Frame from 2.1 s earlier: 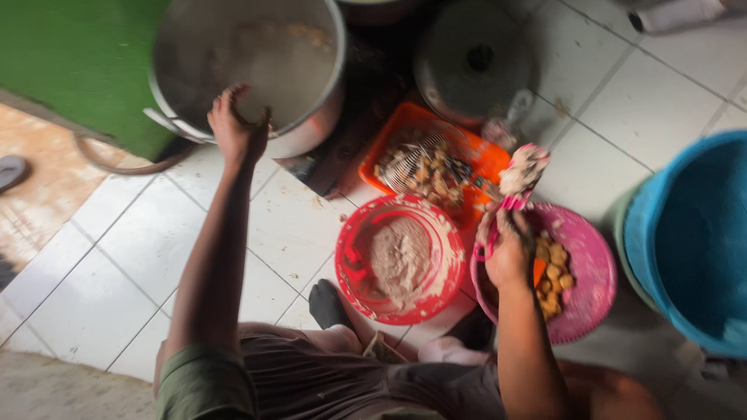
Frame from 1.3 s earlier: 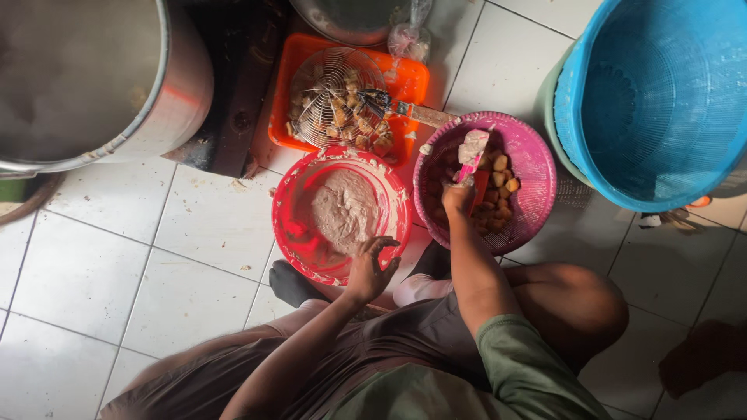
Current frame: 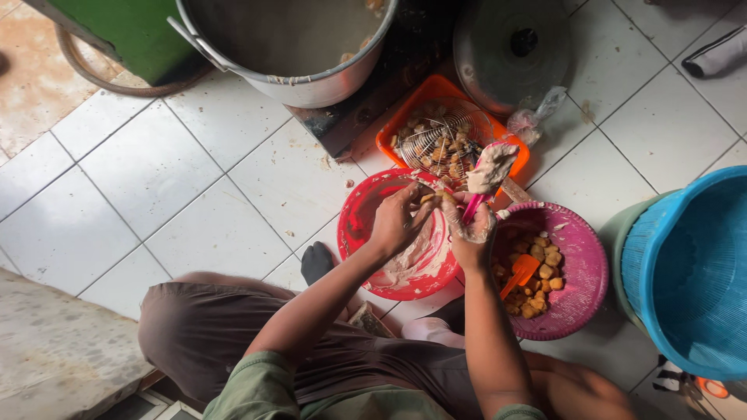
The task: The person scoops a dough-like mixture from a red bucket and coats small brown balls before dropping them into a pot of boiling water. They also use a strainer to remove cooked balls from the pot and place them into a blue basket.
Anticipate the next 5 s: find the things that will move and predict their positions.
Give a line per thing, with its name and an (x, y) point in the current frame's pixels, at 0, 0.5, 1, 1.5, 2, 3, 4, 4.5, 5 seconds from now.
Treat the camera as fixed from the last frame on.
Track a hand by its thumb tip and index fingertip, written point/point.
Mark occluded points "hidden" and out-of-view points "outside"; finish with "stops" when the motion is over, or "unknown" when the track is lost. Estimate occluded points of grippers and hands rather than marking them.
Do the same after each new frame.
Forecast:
pink spatula covered in dough: (481, 190) (484, 184) (453, 186) (458, 194) (447, 185) (463, 183) (510, 261) (552, 243) (425, 201)
small brown tofu ball: (431, 199) (443, 195) (430, 170) (430, 171) (398, 153) hidden hidden hidden hidden
left hand: (431, 204)/(431, 197) (431, 195)/(438, 201) (424, 174)/(429, 172) (428, 191)/(422, 163) (391, 165)/(390, 137) (269, 47)/(260, 37) (428, 247)/(430, 235) (426, 213)/(431, 206) (396, 208)/(401, 211)
right hand: (447, 206)/(454, 199) (457, 203)/(457, 201) (461, 205)/(454, 200) (465, 206)/(467, 189) (461, 207)/(465, 193) (465, 205)/(452, 201) (491, 267)/(501, 267) (521, 234)/(529, 242) (414, 223)/(421, 219)

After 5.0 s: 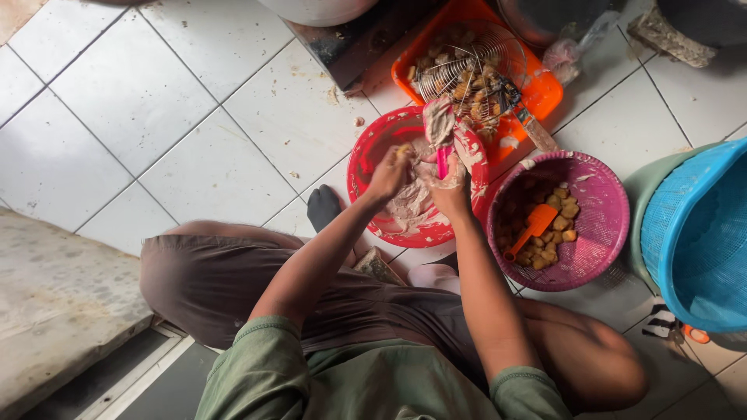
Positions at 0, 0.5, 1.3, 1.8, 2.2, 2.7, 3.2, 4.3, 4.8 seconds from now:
pink spatula covered in dough: (441, 142) (438, 185) (427, 164) (437, 149) (444, 142) (458, 133) (471, 139) (484, 129) (602, 187)
small brown tofu ball: (404, 152) (340, 154) (401, 182) (416, 179) (394, 127) (427, 125) (396, 86) outside hidden
left hand: (408, 149)/(413, 152) (341, 153)/(343, 147) (401, 181)/(398, 175) (406, 176)/(413, 171) (394, 129)/(398, 130) (421, 137)/(429, 109) (406, 108)/(400, 83) outside (413, 82)/(406, 56)
right hand: (428, 166)/(435, 163) (434, 184)/(427, 181) (417, 182)/(419, 180) (424, 178)/(428, 175) (457, 158)/(443, 169) (477, 155)/(475, 143) (485, 151)/(485, 136) (482, 163)/(470, 164) (561, 183)/(569, 198)

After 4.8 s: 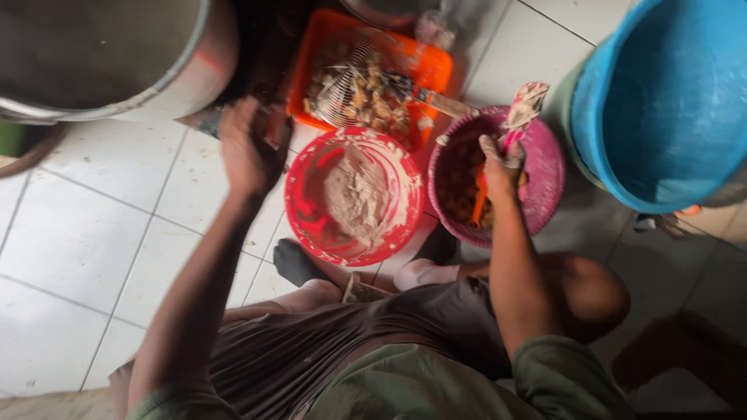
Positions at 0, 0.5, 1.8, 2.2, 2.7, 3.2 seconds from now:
pink spatula covered in dough: (518, 123) (469, 170) (408, 143) (391, 146) (377, 157) (369, 163)
small brown tofu ball: hidden hidden (375, 177) (362, 183) (357, 181) (328, 167)
left hand: (288, 121)/(268, 103) (379, 210)/(376, 203) (361, 178)/(375, 180) (363, 200)/(347, 177) (348, 180)/(354, 176) (328, 168)/(328, 170)
right hand: (481, 136)/(496, 146) (448, 187)/(461, 184) (386, 179)/(398, 166) (376, 182)/(386, 173) (363, 189)/(367, 177) (376, 175)/(373, 191)

